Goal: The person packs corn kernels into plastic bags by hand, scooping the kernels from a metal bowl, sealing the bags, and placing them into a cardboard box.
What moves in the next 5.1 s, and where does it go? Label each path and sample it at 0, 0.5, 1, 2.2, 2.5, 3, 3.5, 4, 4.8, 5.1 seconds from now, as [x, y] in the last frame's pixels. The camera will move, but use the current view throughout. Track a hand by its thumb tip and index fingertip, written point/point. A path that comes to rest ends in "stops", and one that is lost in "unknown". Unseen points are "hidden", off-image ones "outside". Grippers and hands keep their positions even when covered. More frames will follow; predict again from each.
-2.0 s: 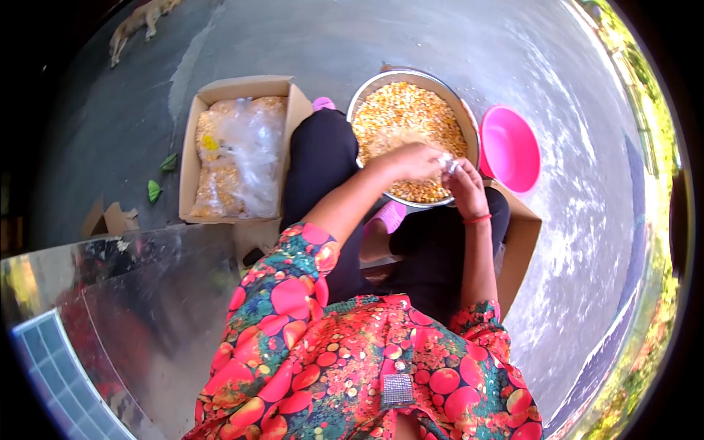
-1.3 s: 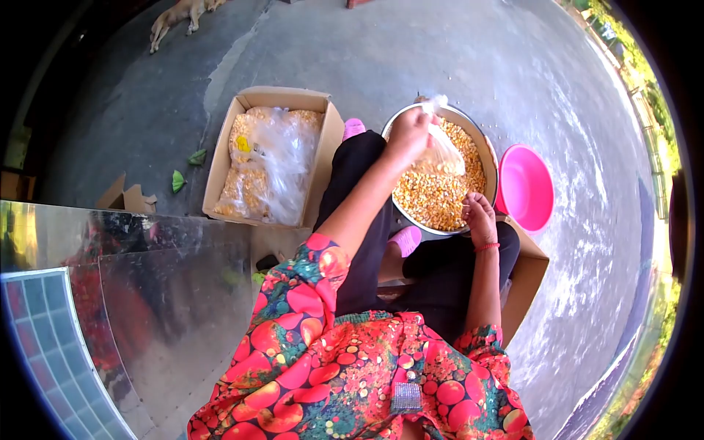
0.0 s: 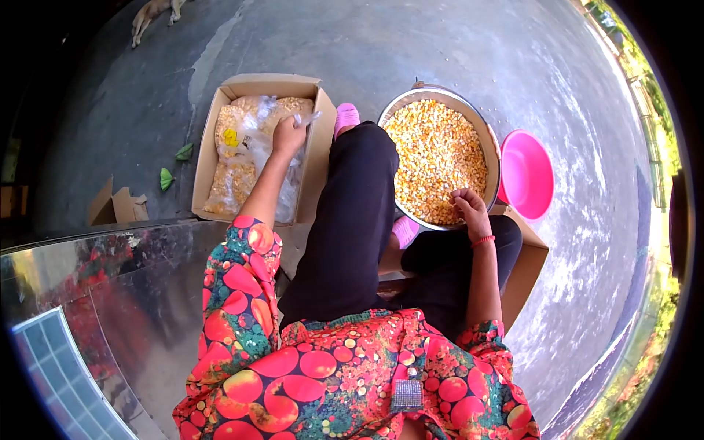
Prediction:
clear plastic bag: hidden hidden hidden [521, 328] [521, 328] [499, 304] [498, 307] [540, 299] [460, 210] [465, 216]
left hand: [300, 121]/[304, 126] [286, 148]/[286, 134] [292, 171]/[284, 161] [381, 242]/[383, 231] [398, 166]/[401, 147] [410, 174]/[412, 160] unknown
right hand: [457, 198]/[454, 195] [455, 199]/[451, 197] [451, 203]/[448, 199] [464, 310]/[466, 302] [479, 305]/[480, 296] [478, 302]/[475, 298] [518, 302]/[516, 302] [561, 301]/[559, 297] [496, 220]/[514, 199] [471, 220]/[470, 223]

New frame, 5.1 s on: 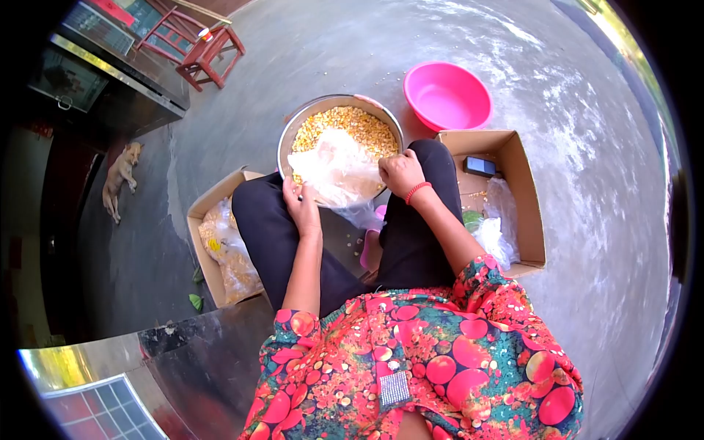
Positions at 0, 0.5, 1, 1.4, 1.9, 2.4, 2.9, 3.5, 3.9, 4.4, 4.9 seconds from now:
clear plastic bag: [339, 174] [345, 168] [334, 165] [337, 176] [336, 189] [349, 197] [344, 186] [303, 154] [306, 149] stops
left hand: [307, 183]/[294, 178] [331, 202]/[327, 194] [309, 192]/[311, 185] [335, 203]/[334, 198] [294, 194]/[302, 190] [324, 195]/[328, 202] [320, 186]/[325, 186] [302, 145]/[312, 152] [286, 142]/[293, 145] [297, 150]/[300, 148] [283, 155]/[294, 140]
right hand: [383, 170]/[386, 172] [377, 166]/[385, 168] [378, 169]/[381, 167] [386, 154]/[381, 152] [371, 193]/[373, 192] [387, 163]/[378, 156] [383, 145]/[372, 148] [316, 137]/[313, 135] [340, 158]/[329, 148] [332, 179]/[328, 177] [350, 157]/[338, 147]

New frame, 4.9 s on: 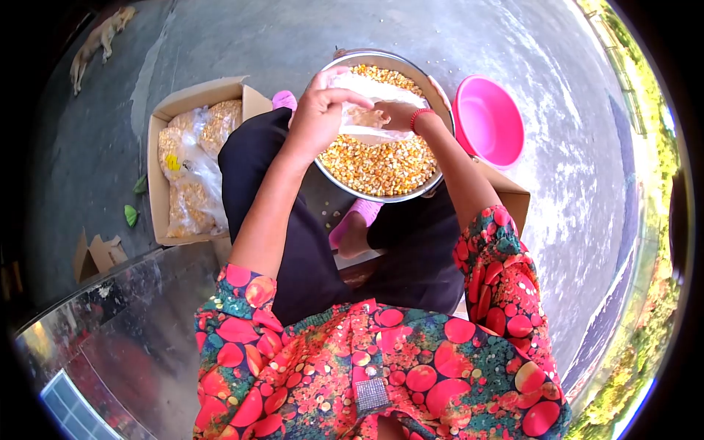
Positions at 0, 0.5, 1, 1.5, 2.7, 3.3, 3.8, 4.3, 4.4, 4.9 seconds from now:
clear plastic bag: [368, 108] [367, 118] [374, 108] [387, 112] [380, 113] [384, 113] [384, 112] [383, 110] [384, 111] [386, 101]
left hand: [338, 101]/[364, 93] [328, 112]/[332, 89] [343, 117]/[343, 98] [362, 129]/[348, 96] [357, 133]/[352, 99] [355, 126]/[352, 104] [360, 125]/[357, 97] [359, 121]/[355, 99] stops
right hand: [382, 129]/[372, 110] [374, 148]/[358, 125] [383, 109]/[377, 99] [391, 154]/[402, 142] [413, 106]/[405, 102] [389, 159]/[391, 146] [416, 120]/[406, 122] [392, 137]/[400, 151] [385, 144]/[393, 161] [412, 114]/[404, 116]

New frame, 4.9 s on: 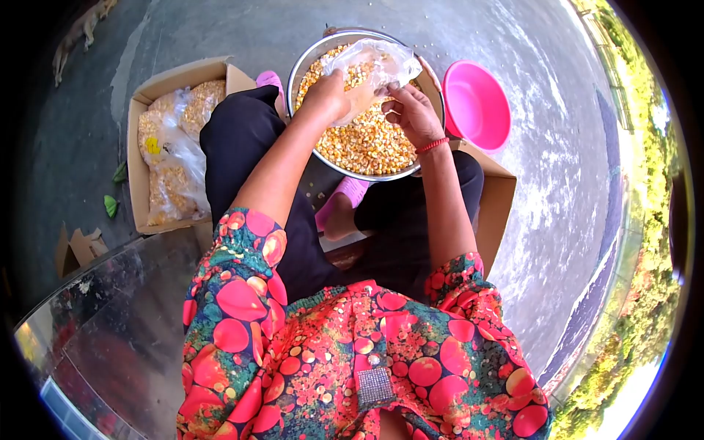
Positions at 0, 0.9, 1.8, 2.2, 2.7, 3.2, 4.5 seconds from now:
clear plastic bag: [368, 75] [374, 88] [367, 84] [373, 86] stops
left hand: [342, 96]/[336, 79] [334, 110]/[342, 108] [338, 114]/[334, 92] [339, 103]/[341, 94] [340, 115]/[347, 104] [338, 118]/[338, 115] [342, 105]/[344, 98]
right hand: [394, 87]/[386, 89] [396, 126]/[399, 130] [384, 112]/[385, 99] [375, 137]/[376, 131] [364, 140]/[367, 135] [382, 88]/[375, 94] [371, 130]/[371, 129]

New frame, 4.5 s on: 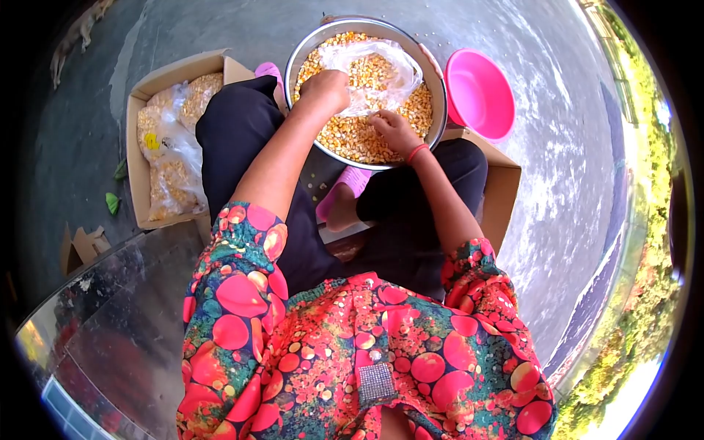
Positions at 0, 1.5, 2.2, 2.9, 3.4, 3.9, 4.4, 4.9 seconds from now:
left hand: [340, 94]/[342, 87] [340, 95]/[343, 91] [343, 81]/[350, 74] [339, 70]/[344, 46] [347, 69]/[339, 54] [351, 91]/[330, 52] [353, 98]/[334, 52] [353, 94]/[336, 50]
right hand: [371, 119]/[371, 118] [348, 146]/[342, 142] [380, 108]/[380, 122] [363, 79]/[357, 72] [372, 90]/[366, 81] [360, 150]/[357, 142] [370, 122]/[373, 123] [389, 60]/[390, 58]

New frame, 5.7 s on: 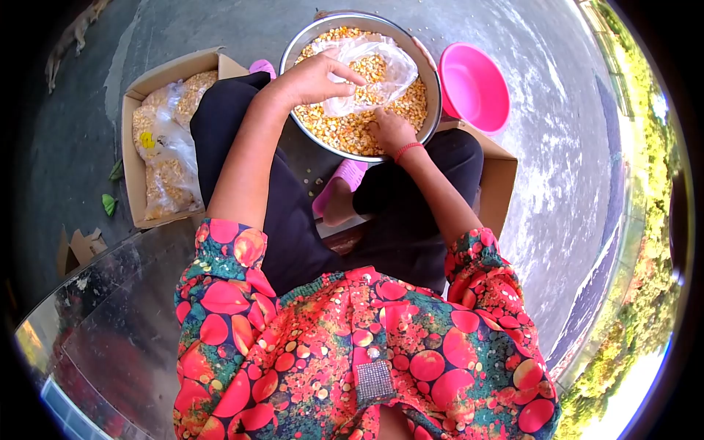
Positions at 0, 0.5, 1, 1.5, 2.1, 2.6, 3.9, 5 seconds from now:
left hand: [348, 93]/[361, 78] [338, 104]/[342, 97] [327, 94]/[334, 91] [326, 89]/[328, 87] [332, 90]/[343, 87] [332, 101]/[334, 95] [332, 90]/[334, 89] [333, 93]/[338, 89]
right hand: [369, 125]/[379, 114] [384, 93]/[380, 99] [368, 84]/[368, 74] [381, 75]/[382, 73] [360, 132]/[364, 118] [376, 112]/[372, 119] [354, 135]/[358, 127] [386, 54]/[381, 51]

